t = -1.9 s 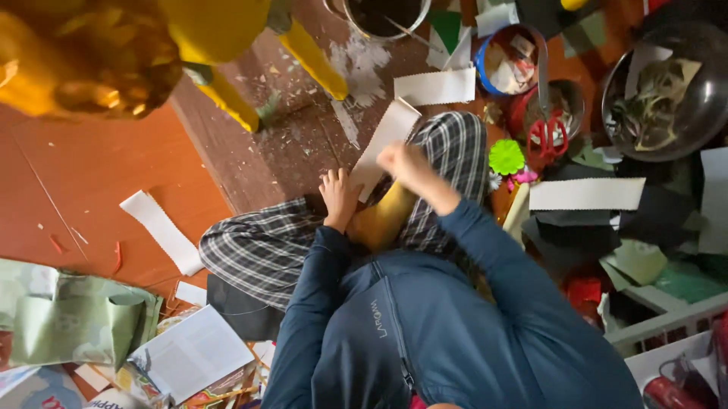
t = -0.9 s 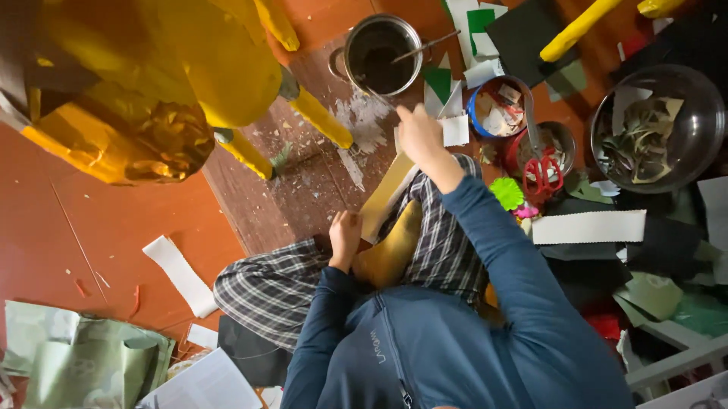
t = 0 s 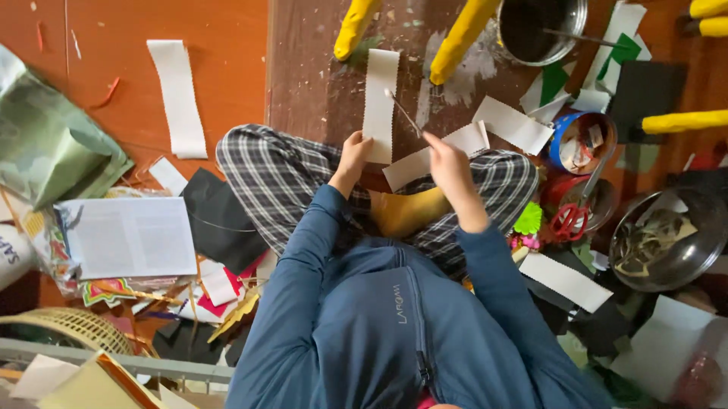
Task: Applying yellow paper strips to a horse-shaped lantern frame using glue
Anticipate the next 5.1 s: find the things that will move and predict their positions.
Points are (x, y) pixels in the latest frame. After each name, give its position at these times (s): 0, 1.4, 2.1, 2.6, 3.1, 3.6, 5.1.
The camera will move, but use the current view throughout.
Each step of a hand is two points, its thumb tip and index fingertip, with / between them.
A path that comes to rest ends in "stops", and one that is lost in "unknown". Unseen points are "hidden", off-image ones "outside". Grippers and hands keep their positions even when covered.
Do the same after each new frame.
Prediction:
thin glue brush: (405, 114) (410, 91) (416, 81) (505, 117) (529, 73) stops
yellow paper strip with white back: (380, 105) (389, 100) (389, 101) (383, 110) (396, 109) (453, 70) hidden
left hand: (374, 138)/(373, 131) (383, 127)/(379, 130) (391, 167)/(387, 140) (380, 126)/(376, 129) (380, 105)/(387, 111) (377, 80)/(372, 62) unknown
right hand: (432, 150)/(422, 132) (422, 123)/(413, 107) (412, 115)/(409, 96) (499, 131)/(504, 119) (418, 125)/(414, 120) (568, 103)/(576, 96) unknown

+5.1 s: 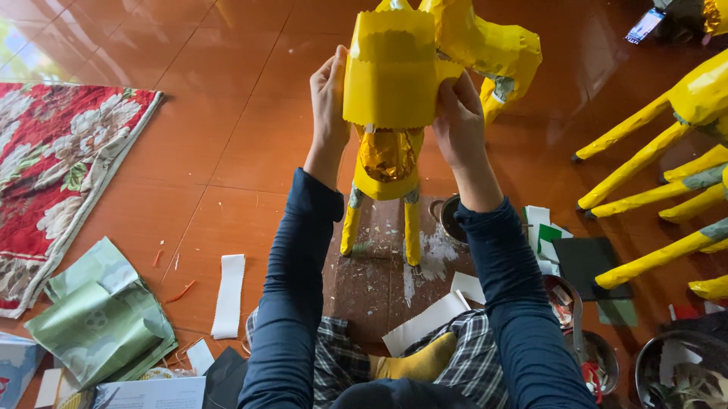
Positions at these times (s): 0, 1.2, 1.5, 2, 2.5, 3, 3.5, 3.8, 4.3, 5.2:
thin glue brush: (485, 258) (485, 258) (485, 258) (485, 258) (485, 258) (485, 258) (471, 251) (465, 262) (461, 260) (447, 321)
yellow paper strip with white back: (390, 93) (402, 104) (405, 98) (418, 115) (411, 131) (396, 141) (382, 150) (382, 150) (382, 150) hidden
yellow paper strip with white back: (424, 324) (424, 324) (424, 324) (424, 324) (424, 324) (424, 324) (437, 322) (434, 324) (443, 326) (383, 289)
left hand: (340, 51)/(356, 75) (359, 91)/(346, 61) (369, 110)/(361, 78) (375, 103)/(381, 77) (351, 114)/(366, 97) (397, 336)/(392, 334) (403, 374)/(399, 361) (399, 364)/(400, 348) (408, 354)/(411, 348) (389, 332)/(387, 326)
right hand: (439, 86)/(440, 84) (433, 104)/(462, 70) (404, 127)/(431, 83) (419, 132)/(435, 98) (454, 138)/(460, 118) (435, 305)/(428, 302) (473, 273)/(472, 260) (464, 292)/(461, 282) (468, 290)/(458, 287) (462, 333)/(455, 336)

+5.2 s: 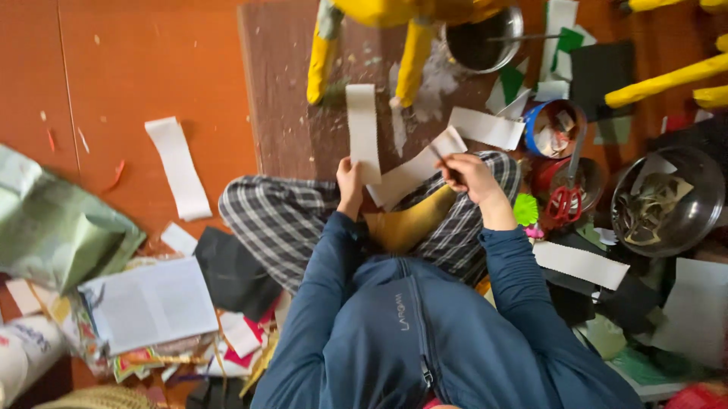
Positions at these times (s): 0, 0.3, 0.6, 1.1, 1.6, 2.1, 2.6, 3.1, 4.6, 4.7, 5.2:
thin glue brush: (439, 157) (376, 121) (373, 134) (383, 187) (371, 107) (377, 108) (373, 121) (392, 123) (503, 108) (503, 108) hidden
yellow paper strip with white back: (363, 132) (352, 133) (352, 130) (350, 113) (359, 120) (365, 121) (364, 123) (373, 138) (445, 29) outside outside
left hand: (360, 160)/(357, 154) (360, 160)/(356, 155) (363, 158)/(367, 160) (366, 145)/(362, 151) (366, 153)/(364, 158) (365, 158)/(362, 164) (364, 156)/(360, 160) (362, 165)/(370, 162) outside outside outside
right hand: (446, 158)/(437, 161) (399, 144)/(387, 129) (398, 158)/(389, 145) (404, 208)/(398, 202) (389, 129)/(379, 119) (386, 126)/(383, 117) (393, 148)/(387, 132) (407, 150)/(406, 136) outside outside outside

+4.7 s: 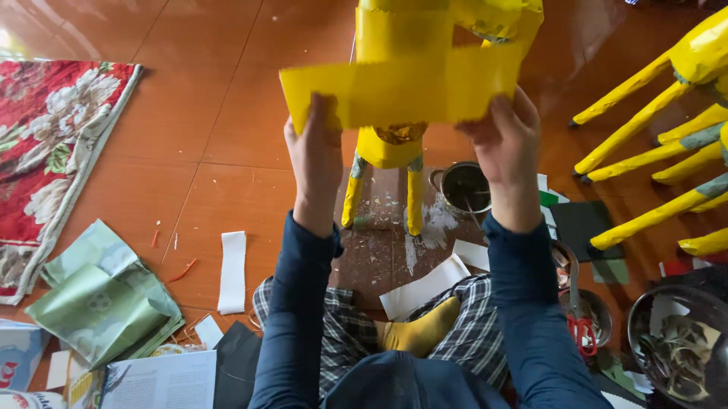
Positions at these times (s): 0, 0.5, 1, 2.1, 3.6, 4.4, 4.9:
yellow paper strip with white back: (400, 92) (392, 80) (388, 80) (374, 92) (387, 103) (398, 104) (400, 107)
left hand: (311, 99)/(306, 102) (330, 84)/(331, 73) (353, 70)/(338, 54) (359, 70)/(348, 53) (367, 78)/(364, 68) (394, 88)/(384, 84) (398, 94)/(386, 78)
right hand: (490, 100)/(485, 86) (447, 86)/(438, 75) (424, 83)/(412, 76) (410, 81)/(400, 97) (418, 97)/(415, 74) (414, 98)/(429, 65) (399, 114)/(393, 104)

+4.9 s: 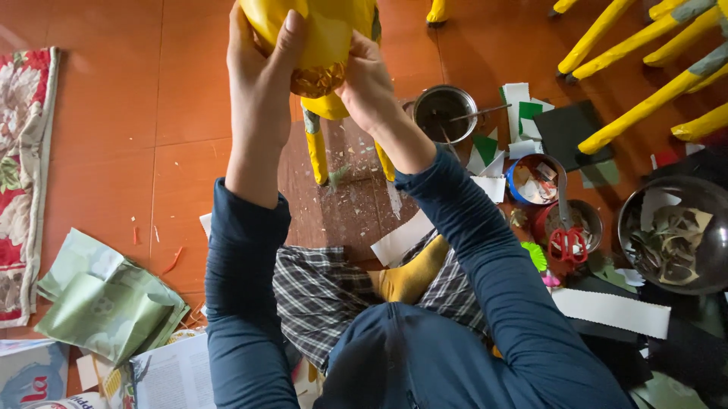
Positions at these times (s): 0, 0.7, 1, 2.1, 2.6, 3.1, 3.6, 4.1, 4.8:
yellow paper strip with white back: (316, 36) (314, 37) (313, 36) (297, 17) (291, 17) (288, 32) (292, 37) (287, 41) (294, 42)
left hand: (296, 24)/outside (290, 24)/outside (288, 25)/outside (218, 12)/(288, 6) (219, 4)/outside (228, 19)/outside (229, 24)/(274, 8) outside outside
right hand: (323, 45)/(313, 33) (305, 86)/(301, 91) (296, 79)/(297, 87) (340, 37)/(315, 18) (336, 39)/(312, 34) (331, 51)/(315, 54) (333, 59)/(315, 57) (331, 63)/(318, 67) (335, 62)/(314, 49)

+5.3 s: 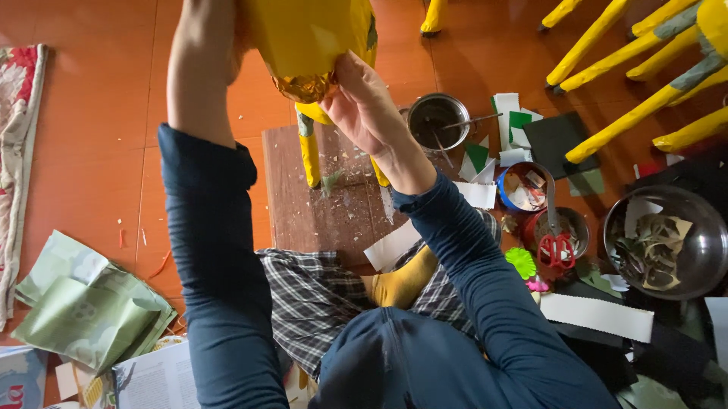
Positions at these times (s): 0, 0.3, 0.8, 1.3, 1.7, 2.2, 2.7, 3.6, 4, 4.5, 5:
thin glue brush: (442, 149) (442, 149) (442, 149) (442, 149) (432, 155) (425, 177) (360, 134) (431, 125) (425, 149) (456, 183) (456, 183)
yellow paper strip with white back: (300, 43) (300, 41) (302, 45) (306, 53) (292, 76) (267, 83) (278, 86) (287, 90) (289, 81) (303, 60) (305, 64)
left hand: outside outside outside/(267, 2) (248, 9)/(258, 24) (206, 50)/(275, 38) (197, 65)/(237, 39) (209, 68)/(261, 55) (224, 70)/(267, 50) (204, 57)/(270, 36) (252, 47)/(292, 41) (228, 47)/(290, 52)
right hand: (340, 67)/(318, 52) (342, 61)/(328, 62) (347, 67)/(332, 68) (362, 85)/(323, 73) (428, 171)/(439, 164) (432, 197)/(436, 188) (402, 192)/(391, 167) (438, 177)/(445, 159) (430, 151)/(437, 133) (335, 99)/(340, 45) (326, 108)/(366, 33)

